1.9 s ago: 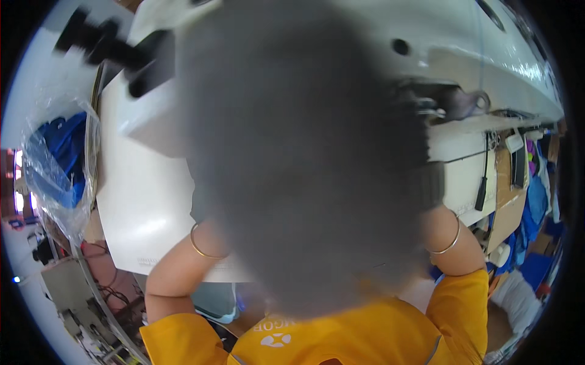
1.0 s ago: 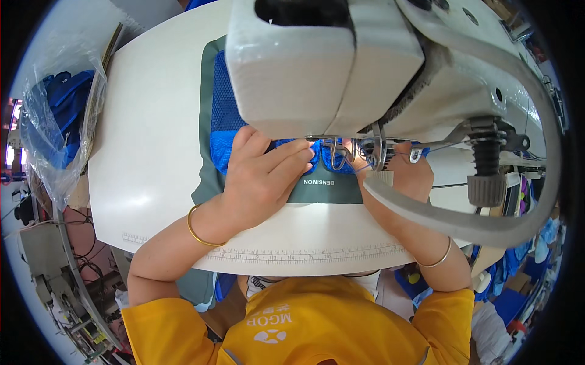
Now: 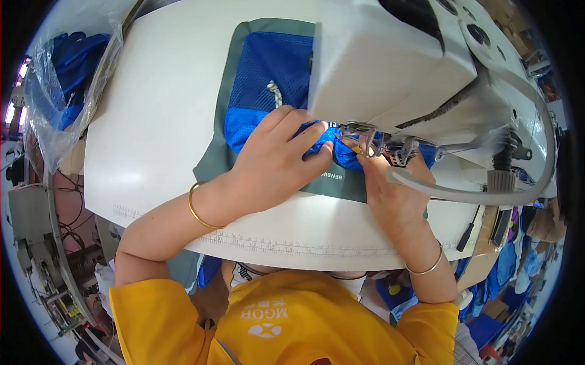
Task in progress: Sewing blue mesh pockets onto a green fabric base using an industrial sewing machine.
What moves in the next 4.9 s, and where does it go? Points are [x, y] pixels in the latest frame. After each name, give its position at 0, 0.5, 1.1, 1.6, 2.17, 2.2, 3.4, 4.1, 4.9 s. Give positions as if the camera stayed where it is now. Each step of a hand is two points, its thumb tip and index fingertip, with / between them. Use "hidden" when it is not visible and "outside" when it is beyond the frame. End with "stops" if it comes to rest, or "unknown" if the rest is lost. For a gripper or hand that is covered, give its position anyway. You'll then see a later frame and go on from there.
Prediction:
green fabric panel with blue mesh pockets: [294, 99] [290, 92] [246, 126] [343, 179] [305, 134] [305, 134] [315, 144] [270, 99] [325, 139]
blue and green thread snips: [353, 144] [367, 149] hidden hidden hidden hidden [340, 217] stops
left hand: [308, 165]/[320, 149] [300, 159]/[316, 146] [287, 165]/[303, 153] [293, 157]/[303, 152] [289, 166]/[307, 156] [288, 170]/[307, 156] [294, 170]/[311, 160] [302, 163]/[319, 150] [286, 165]/[301, 152]
right hand: [367, 160]/[360, 147] [364, 156]/[363, 142] [365, 171]/[364, 157] [362, 174]/[360, 156] [361, 174]/[358, 156] [361, 173]/[358, 155] [336, 198]/[326, 185] [341, 188]/[332, 167] [341, 190]/[339, 177]

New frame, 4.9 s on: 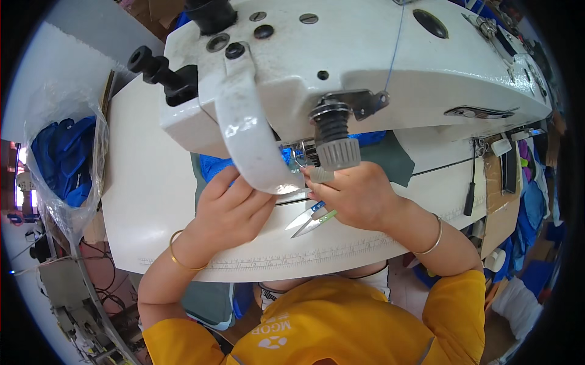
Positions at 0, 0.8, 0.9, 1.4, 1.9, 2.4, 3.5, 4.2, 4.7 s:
green fabric panel with blue mesh pockets: [287, 157] [284, 162] [286, 161] [344, 146] [331, 146] [331, 146] [276, 151] [216, 165] [212, 167]
blue and green thread snips: [312, 219] hidden hidden hidden [313, 163] [311, 163] [299, 164] hidden hidden
left hand: [261, 191]/[267, 176] [265, 179]/[275, 170] [267, 178]/[278, 170] [260, 174]/[268, 169] [271, 172]/[278, 168] [270, 173]/[276, 169] [278, 169]/[280, 164] [278, 176]/[286, 164] [269, 180]/[280, 169]
right hand: [318, 197]/[314, 186] [325, 182]/[322, 162] [326, 180]/[325, 163] [325, 172]/[335, 178] [327, 175]/[331, 177] [322, 177]/[325, 177] [328, 169]/[322, 162] [321, 175]/[323, 160] [321, 171]/[323, 159]

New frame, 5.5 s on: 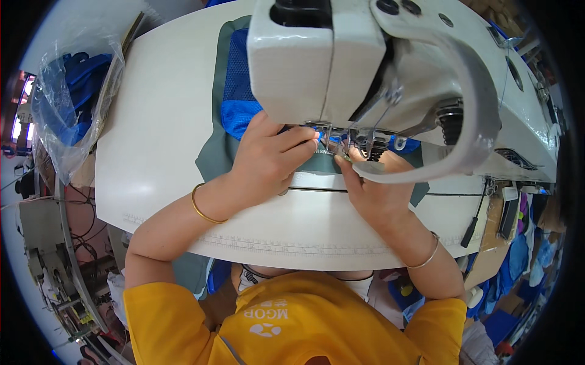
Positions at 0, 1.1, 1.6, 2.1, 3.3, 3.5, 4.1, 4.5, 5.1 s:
green fabric panel with blue mesh pockets: [245, 114] [237, 126] [239, 130] [253, 114] [352, 132] [356, 131] [316, 142] [244, 125] [273, 139]
blue and green thread snips: [346, 153] hidden hidden [345, 149] [441, 186] [490, 208] [489, 229] stops
left hand: [292, 158]/[307, 147] [298, 149]/[306, 140] [292, 154]/[308, 147] [302, 151]/[313, 142] [274, 150]/[296, 139] [285, 143]/[305, 136] [291, 148]/[301, 146] [293, 148]/[305, 144] [249, 139]/[255, 127]
right hand: [354, 163]/[360, 171] [347, 156]/[356, 153] [345, 157]/[354, 153] [339, 154]/[351, 148] [439, 201]/[450, 185] [484, 219]/[493, 212] [363, 176]/[358, 164] [362, 162]/[353, 144] [370, 157]/[368, 141]

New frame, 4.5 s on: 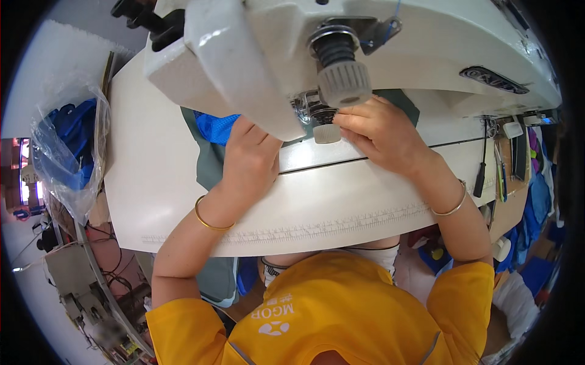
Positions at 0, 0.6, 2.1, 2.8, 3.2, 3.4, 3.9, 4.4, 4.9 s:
green fabric panel with blue mesh pockets: [221, 128] [250, 133] [262, 172] [277, 181] [204, 164] [252, 159] [255, 160] [263, 156] [260, 160]
left hand: [274, 136]/[282, 130] [229, 139]/[230, 127] [251, 129]/[245, 126] [284, 149]/[281, 135] [291, 155]/[288, 138] [294, 157]/[285, 143] [284, 191]/[300, 172] [289, 208]/[301, 195] [288, 227]/[297, 207]
right hand: [344, 132]/[330, 118] [351, 125]/[345, 110] [301, 139]/[300, 154] [303, 140]/[303, 144] [323, 173]/[320, 163] [330, 181]/[322, 156] [334, 202]/[328, 177] [338, 232]/[335, 203] [337, 233]/[337, 208]

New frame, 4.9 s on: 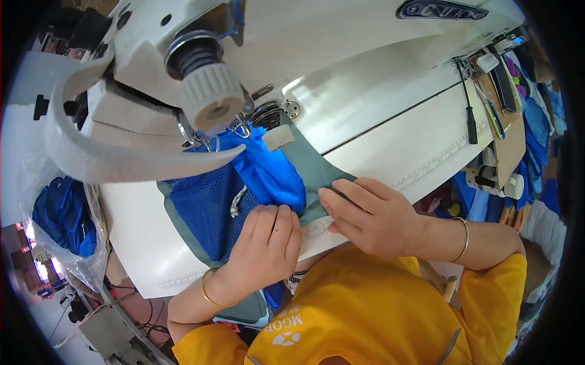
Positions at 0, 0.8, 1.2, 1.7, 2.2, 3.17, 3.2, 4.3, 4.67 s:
green fabric panel with blue mesh pockets: [239, 181] [234, 176] [246, 173] [240, 170] [217, 158] [202, 145] [201, 146] [197, 148] [190, 152]
left hand: [288, 236]/[289, 215] [288, 235]/[289, 218] [273, 187]/[261, 159] [272, 184]/[267, 152] [280, 187]/[268, 156] [270, 167]/[260, 139] [270, 167]/[259, 138] [274, 153]/[266, 130] [273, 144]/[265, 134]
right hand: [339, 228]/[330, 203] [290, 195]/[297, 211] [293, 195]/[302, 217] [287, 196]/[302, 218] [312, 213]/[305, 196] [311, 195]/[293, 176] [311, 194]/[293, 175] [309, 180]/[296, 169] [310, 175]/[298, 167]

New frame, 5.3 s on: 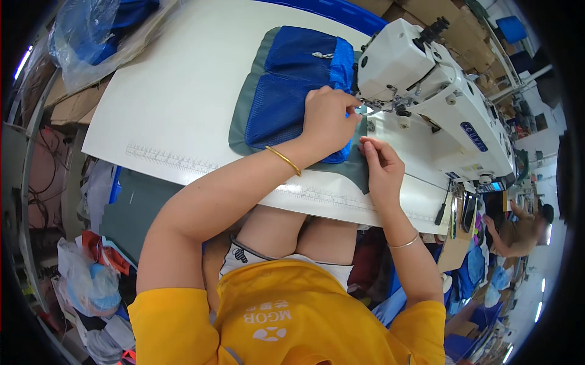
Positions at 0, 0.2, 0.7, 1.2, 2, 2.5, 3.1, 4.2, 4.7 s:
green fabric panel with blue mesh pockets: [297, 88] [297, 88] [307, 98] [307, 98] [307, 98] [307, 98] [318, 113] [319, 120] [319, 120]
blue and green thread snips: [454, 216] [454, 216] [454, 216] [454, 216] [454, 216] [457, 213] [377, 190] [408, 164] [408, 163]
left hand: [358, 121]/[357, 110] [364, 118]/[358, 109] [362, 141]/[361, 142] [356, 166]/[354, 163] [356, 213]/[368, 211] [352, 192]/[358, 190] [345, 175]/[357, 175] [335, 107]/[334, 106] [340, 108]/[337, 109]
right hand: [364, 146]/[361, 142] [362, 147]/[359, 142] [359, 150]/[357, 144] [359, 126]/[353, 124] [415, 220]/[416, 215] [450, 216]/[451, 216] [369, 201]/[383, 200] [402, 167]/[414, 162] [403, 169]/[415, 162]

